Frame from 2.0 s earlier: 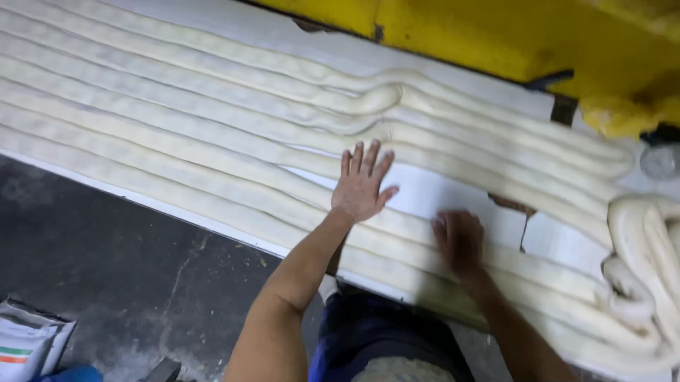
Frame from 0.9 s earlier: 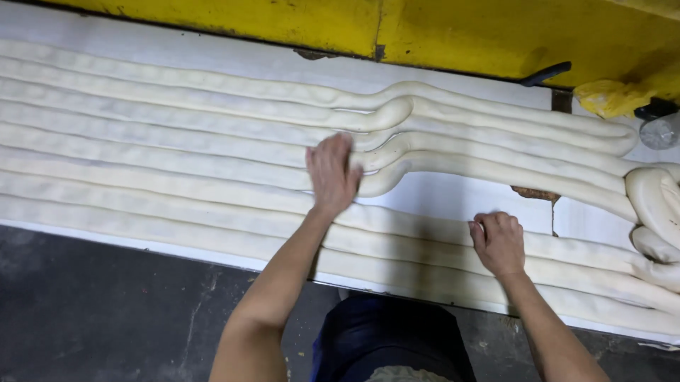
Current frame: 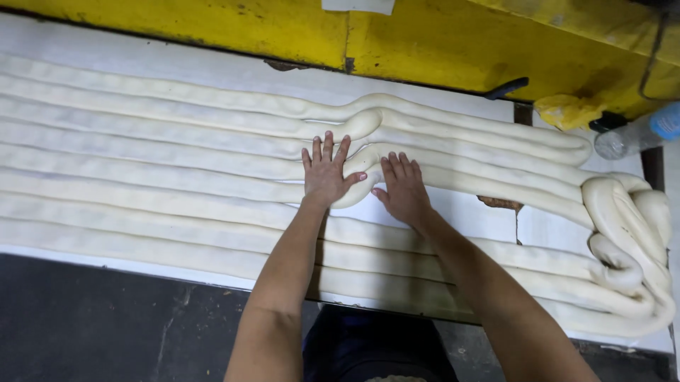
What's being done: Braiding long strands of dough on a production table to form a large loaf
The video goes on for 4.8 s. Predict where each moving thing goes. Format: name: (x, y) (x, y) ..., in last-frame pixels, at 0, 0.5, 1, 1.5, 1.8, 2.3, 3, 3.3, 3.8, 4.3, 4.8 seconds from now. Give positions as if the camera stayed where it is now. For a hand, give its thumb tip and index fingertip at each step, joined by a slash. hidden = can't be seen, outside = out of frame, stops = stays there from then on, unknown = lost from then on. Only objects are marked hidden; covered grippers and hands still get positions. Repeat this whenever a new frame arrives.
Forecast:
long white dough strand: (354, 194) (338, 205) (300, 201) (311, 206) (332, 208) (372, 211) (411, 214) (412, 215) (428, 220) (442, 222) (448, 221)
left hand: (367, 174)/(348, 138) (266, 165)/(250, 142) (284, 187)/(272, 169) (299, 195)/(293, 169) (317, 196)/(312, 173) (361, 209)/(361, 197) (395, 215)/(394, 205) (411, 215)/(413, 204) (421, 221)/(426, 208) (447, 222)/(443, 211) (449, 223)/(450, 207)
right hand: (373, 189)/(384, 160) (384, 220)/(399, 203) (305, 212)/(322, 202) (326, 213)/(326, 195) (349, 220)/(349, 198) (391, 218)/(385, 201) (444, 235)/(444, 209) (424, 227)/(417, 207) (444, 239)/(447, 202) (537, 240)/(541, 222) (491, 231)/(487, 212)

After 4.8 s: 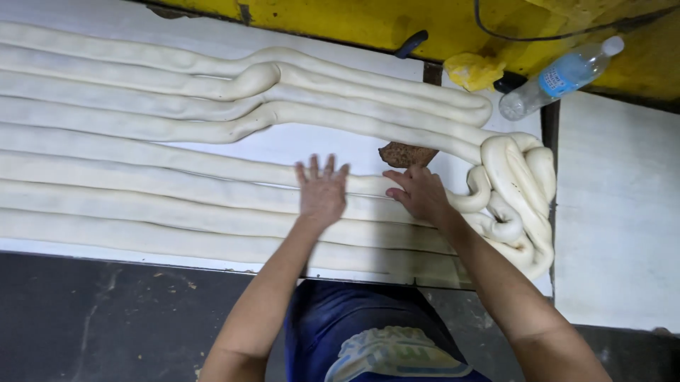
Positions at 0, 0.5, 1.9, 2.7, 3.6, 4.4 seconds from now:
long white dough strand: (356, 185) (317, 183) (308, 179) (289, 181) stops
left hand: (344, 184)/(348, 168) (376, 188)/(381, 177) (446, 197)/(444, 182) (405, 183)/(404, 159) (317, 208)/(297, 183) (313, 208)/(297, 181)
right hand: (386, 191)/(386, 172) (421, 196)/(413, 176) (468, 205)/(469, 189) (469, 138)/(467, 138) (412, 148)/(415, 143) (394, 136)/(390, 132)

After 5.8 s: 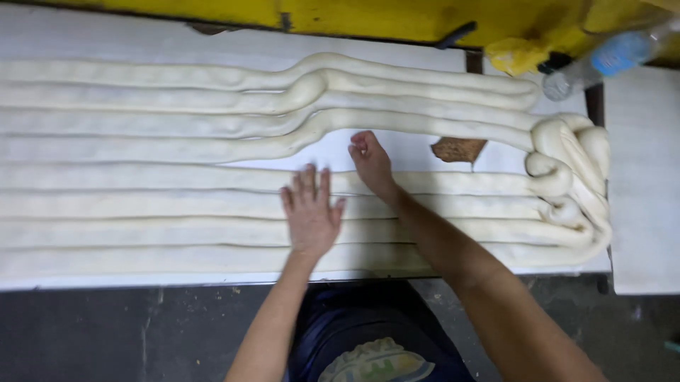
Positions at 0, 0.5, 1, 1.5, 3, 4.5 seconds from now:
long white dough strand: (340, 118) (340, 118) (340, 118) (340, 118) (340, 118) (311, 153)
left hand: (342, 201)/(326, 168) (343, 204)/(321, 175) (342, 207)/(323, 178) (293, 219)/(275, 190) (296, 149)/(284, 116) (256, 96)/(241, 79)
right hand: (351, 147)/(354, 140) (427, 146)/(429, 143) (407, 139)/(409, 133) (308, 145)/(307, 140) (368, 172)/(375, 162) (303, 169)/(320, 145)

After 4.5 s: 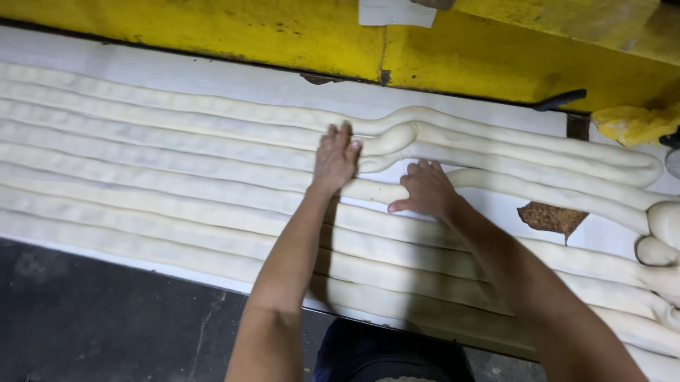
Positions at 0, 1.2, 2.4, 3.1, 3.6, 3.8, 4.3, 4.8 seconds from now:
long white dough strand: (393, 194) (380, 199) (410, 201) (448, 210) (454, 209) (455, 212) (419, 205) (421, 203)
left hand: (357, 139)/(346, 122) (354, 196)/(361, 185) (406, 206)/(409, 194) (448, 217)/(456, 202) (470, 217)/(467, 204) (473, 218)/(472, 207) (493, 225)/(494, 209) (531, 227)/(530, 213)
right hand: (388, 210)/(406, 189) (377, 205)/(374, 184) (419, 210)/(417, 191) (463, 221)/(461, 204) (567, 238)/(566, 219) (545, 241)/(547, 212) (518, 230)/(515, 212) (569, 252)/(558, 213)

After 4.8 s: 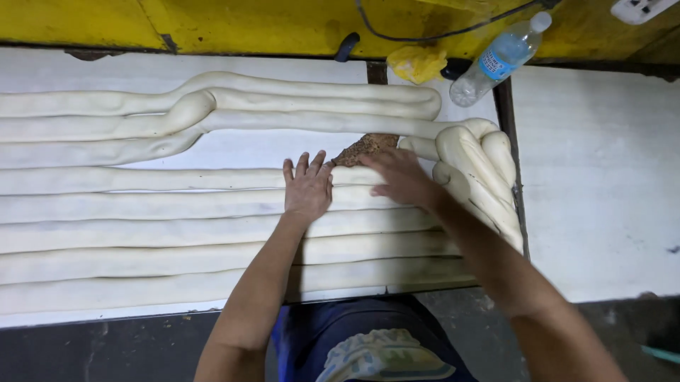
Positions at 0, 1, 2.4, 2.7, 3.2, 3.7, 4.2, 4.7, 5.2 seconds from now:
long white dough strand: (271, 178) (263, 180) (230, 183) stops
left hand: (330, 178)/(332, 165) (368, 175)/(362, 171) (373, 174)/(371, 171) (337, 179)/(330, 164) (332, 177)/(329, 165) (298, 180)/(291, 169) (259, 181)/(249, 161) (229, 222)/(206, 203) (214, 215)/(201, 196)
right hand: (371, 193)/(358, 160) (403, 179)/(404, 168) (394, 148)/(394, 141) (389, 141)/(386, 140) (363, 146)/(362, 142) (331, 151)/(325, 149) (291, 150)/(283, 140) (369, 148)/(369, 145) (287, 148)/(285, 147)

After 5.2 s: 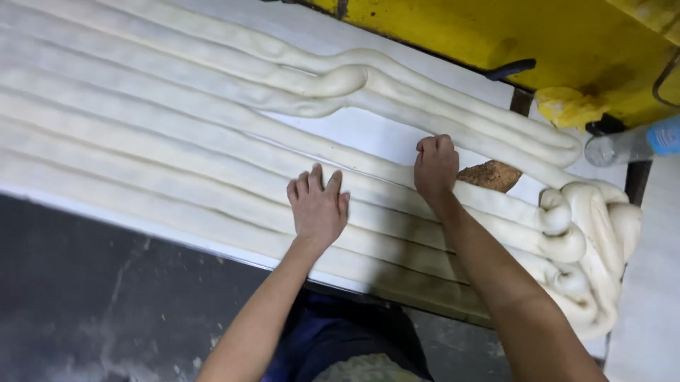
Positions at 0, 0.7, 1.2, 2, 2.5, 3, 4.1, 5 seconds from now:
long white dough strand: (370, 102) (370, 102) (370, 102) (370, 102) (370, 102) (370, 102) (342, 105) (288, 117)
long white dough strand: (344, 80) (344, 80) (344, 80) (344, 80) (344, 80) (344, 80) (334, 64) (330, 79)
left hand: (347, 196)/(339, 173) (326, 180)/(318, 147) (318, 180)/(305, 143) (268, 152)/(265, 131) (328, 121)/(319, 80) (305, 103)/(294, 62) (346, 74)/(338, 63) (265, 110)/(272, 101)
right hand: (424, 151)/(423, 150) (384, 138)/(384, 131) (345, 123)/(342, 122) (295, 113)/(295, 117) (376, 166)/(386, 157) (374, 168)/(382, 161) (340, 112)/(345, 91) (280, 121)/(283, 103)

